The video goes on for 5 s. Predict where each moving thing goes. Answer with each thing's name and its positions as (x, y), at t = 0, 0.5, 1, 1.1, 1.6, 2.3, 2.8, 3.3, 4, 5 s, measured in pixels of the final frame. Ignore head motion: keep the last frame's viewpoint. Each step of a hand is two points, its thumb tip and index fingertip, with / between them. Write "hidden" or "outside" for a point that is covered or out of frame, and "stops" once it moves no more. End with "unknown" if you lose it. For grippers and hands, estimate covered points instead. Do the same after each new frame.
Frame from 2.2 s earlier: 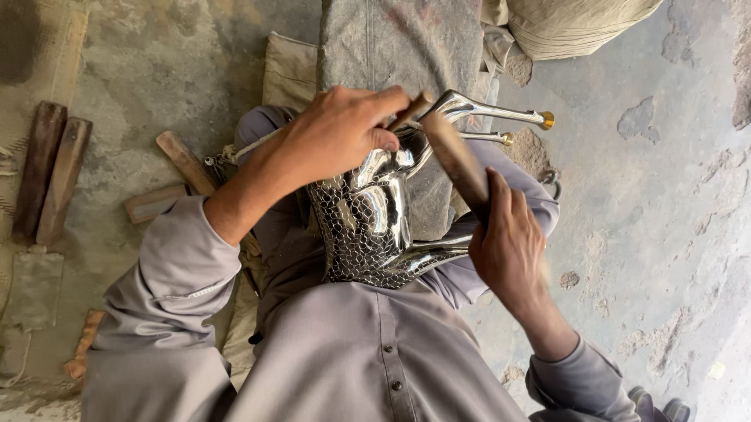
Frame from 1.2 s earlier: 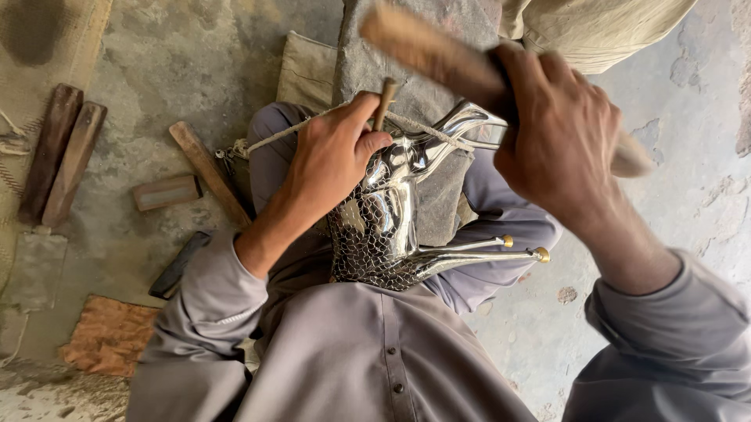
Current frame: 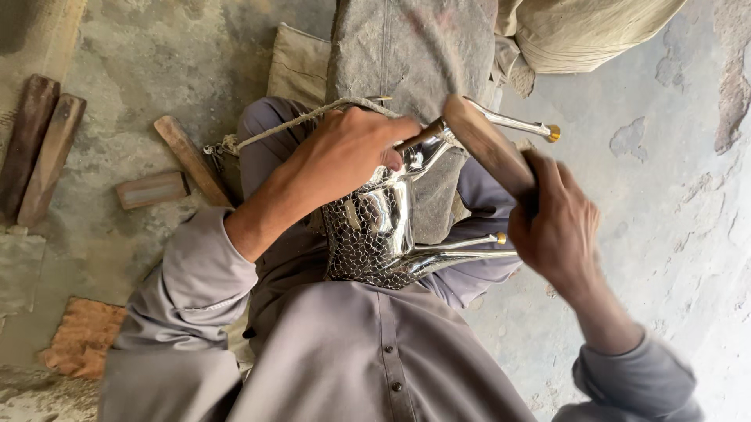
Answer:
flat wooden mallet stick: (510, 170) (510, 175) (554, 106) (525, 119) (407, 94) (455, 51) (511, 174) (507, 178) (514, 99) (367, 158)
small wooden-handled chisel: (417, 138) (406, 110) (404, 114) (405, 116) (383, 121) (352, 129) (417, 143) (379, 110) (378, 119) hidden
left hand: (401, 144)/(413, 133) (408, 136)/(407, 108) (401, 143)/(401, 108) (402, 146)/(403, 109) (355, 146)/(339, 147) (372, 147)/(353, 143) (395, 147)/(411, 132) (386, 132)/(382, 105) (388, 144)/(371, 128) (353, 185)/(348, 176)
right hand: (530, 200)/(529, 156) (516, 203)/(531, 159) (515, 158)/(545, 108) (542, 145)/(537, 93) (411, 64)/(389, 52) (494, 74)/(491, 56) (528, 199)/(528, 157) (520, 202)/(525, 162) (531, 100)/(511, 73) (349, 133)/(348, 108)

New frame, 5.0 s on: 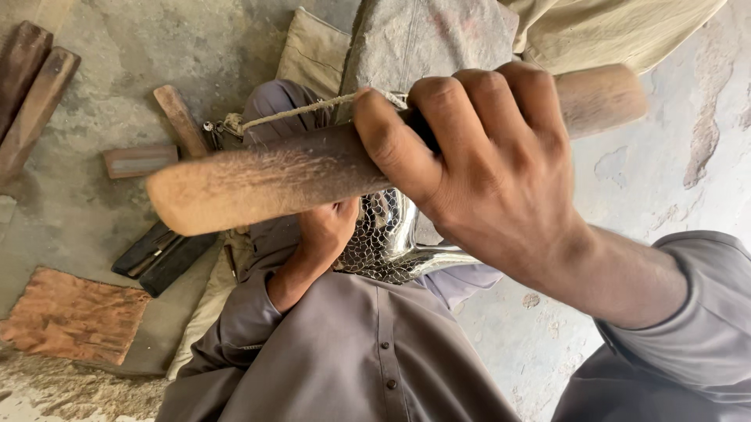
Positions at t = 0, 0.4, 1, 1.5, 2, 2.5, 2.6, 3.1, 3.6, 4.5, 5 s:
flat wooden mallet stick: (399, 150) (540, 137) (507, 96) (508, 212) (481, 238) (519, 166) (522, 104) (536, 110) (539, 129) (512, 214) (460, 238)
small wooden-handled chisel: hidden hidden (382, 128) (430, 170) (418, 123) (376, 118) (379, 121) (358, 136) (350, 140) (336, 148) (279, 202)
left hand: (359, 178)/(354, 169) (360, 176)/(356, 178) (395, 155)/(380, 134) (409, 166)/(432, 156) (407, 141)/(415, 124) (390, 145)/(378, 114) (391, 147)/(377, 117) (380, 151)/(364, 147) (364, 162)/(351, 152) (353, 166)/(339, 154) (302, 214)/(284, 199)
right hand: (384, 123)/(388, 97) (386, 140)/(401, 106) (554, 115)/(542, 76) (494, 243)/(516, 209) (470, 261)/(491, 233) (519, 171)/(514, 142) (524, 141)/(528, 110) (504, 61)/(494, 55) (451, 103)/(459, 88) (493, 240)/(518, 216) (435, 245)/(453, 231)

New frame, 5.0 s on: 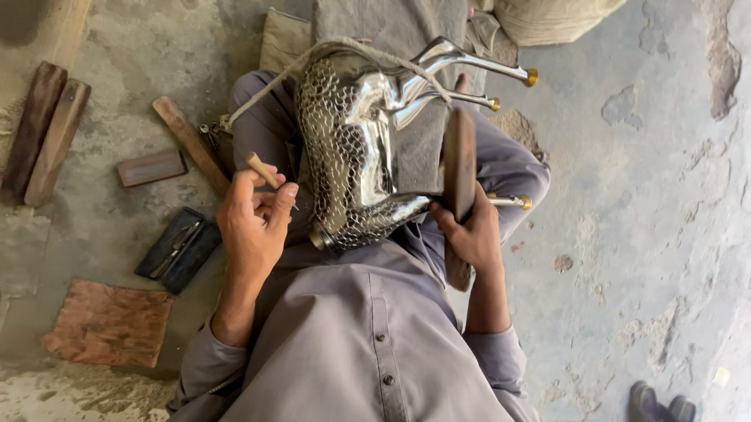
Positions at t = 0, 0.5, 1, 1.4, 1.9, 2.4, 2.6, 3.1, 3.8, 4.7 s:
flat wooden mallet stick: (459, 193) (428, 213) (434, 219) (470, 211) (500, 217) (461, 241) (463, 243) (477, 218) (483, 175) (479, 134)
small wooden-handled chisel: (269, 177) (261, 200) (253, 168) (266, 153) (398, 159) (401, 170) (402, 168) (399, 164) (388, 145) (376, 137)
shiny metal deer figurine: (349, 152) (316, 176) (319, 173) (330, 156) stops
left hand: (292, 185)/(274, 175) (286, 210)/(267, 196) (279, 180)/(261, 165) (295, 161)/(277, 151) (381, 171)/(393, 150) (383, 179)/(388, 164) (388, 168)/(385, 166) (387, 163)/(391, 156) (378, 166)/(379, 146) (376, 160)/(368, 133)
right hand: (435, 205)/(451, 189) (410, 237)/(432, 223) (413, 239)/(431, 220) (448, 236)/(466, 213) (472, 261)/(484, 226) (452, 269)/(466, 226) (458, 272)/(465, 230) (463, 264)/(473, 218) (475, 222)/(484, 187) (495, 158)/(491, 126)

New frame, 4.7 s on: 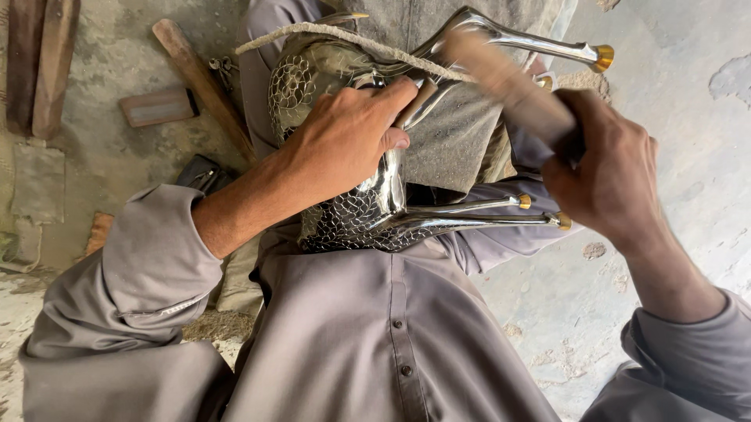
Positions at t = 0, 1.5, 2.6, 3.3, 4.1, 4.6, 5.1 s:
flat wooden mallet stick: (542, 115) (463, 70) (490, 227) (556, 129) (549, 70) (542, 164) (536, 222)
small wooden-handled chisel: (413, 108) (342, 146) (345, 219) (320, 135) (358, 125) (403, 138) (373, 107)
left hand: (409, 136)/(404, 101) (370, 159)/(349, 155) (377, 193)/(353, 202) (349, 149)/(328, 140) (380, 148)/(360, 133) (400, 160)/(400, 136) (374, 138)/(374, 110)
right hand: (553, 149)/(560, 108) (522, 89)/(508, 27) (444, 196)/(475, 179) (596, 158)/(597, 105) (542, 71)/(524, 35) (551, 191)/(553, 151) (533, 247)/(555, 220)

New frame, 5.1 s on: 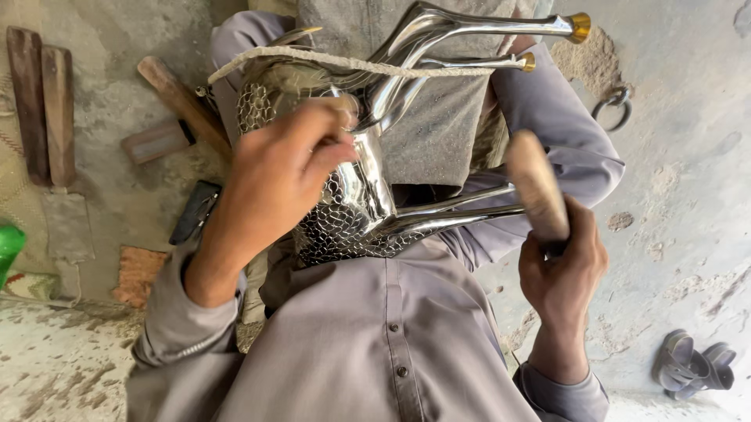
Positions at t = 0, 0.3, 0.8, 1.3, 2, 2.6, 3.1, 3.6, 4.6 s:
flat wooden mallet stick: (543, 205) (562, 173) (518, 112) (502, 93) (564, 115) (514, 211) (522, 227) (554, 171) (520, 81)
small wooden-handled chisel: (347, 117) (302, 154) (324, 158) (350, 152) (389, 134) (423, 145) (431, 129) (419, 129) (374, 122)
left hand: (355, 147)/(349, 120) (334, 165)/(305, 144) (358, 168)/(329, 161) (375, 170)/(350, 146) (391, 161)/(385, 126) (412, 175)/(422, 136) (411, 155)/(415, 134) (406, 161)/(406, 126) (386, 155)/(371, 116)
right hand: (542, 231)/(562, 201) (560, 198)/(578, 175) (560, 142)/(576, 86) (544, 109)/(521, 43) (542, 162)/(573, 120) (509, 246)/(523, 202) (503, 263)/(521, 227) (523, 217)/(546, 184) (530, 109)/(538, 41)

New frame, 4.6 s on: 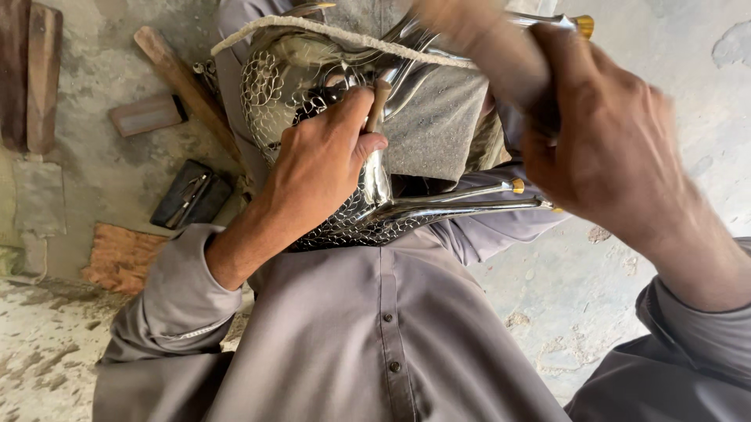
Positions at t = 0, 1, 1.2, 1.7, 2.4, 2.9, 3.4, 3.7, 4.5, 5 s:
flat wooden mallet stick: (522, 76) (541, 73) (467, 46) (538, 45) (532, 153) (546, 164) (530, 165) (510, 124) (533, 69) (565, 120)
small wooden-handled chisel: (375, 109) (332, 121) (327, 128) (365, 94) (417, 113) (412, 91) (423, 108) (411, 90) (345, 114) (389, 90)
left hand: (385, 143)/(373, 103) (362, 132)/(335, 123) (361, 134)/(329, 136) (382, 123)/(358, 106) (408, 139)/(403, 119) (410, 124)/(404, 89) (408, 133)/(414, 101) (399, 122)/(396, 92) (370, 126)/(345, 109) (393, 123)/(378, 94)
right hand: (529, 106)/(543, 38) (547, 62)/(530, 45) (539, 70)/(518, 23) (550, 76)/(543, 19) (518, 207)/(534, 175) (516, 212)/(537, 180) (507, 209)/(524, 173) (522, 155)/(531, 117) (524, 67)/(512, 9) (538, 186)/(575, 151)

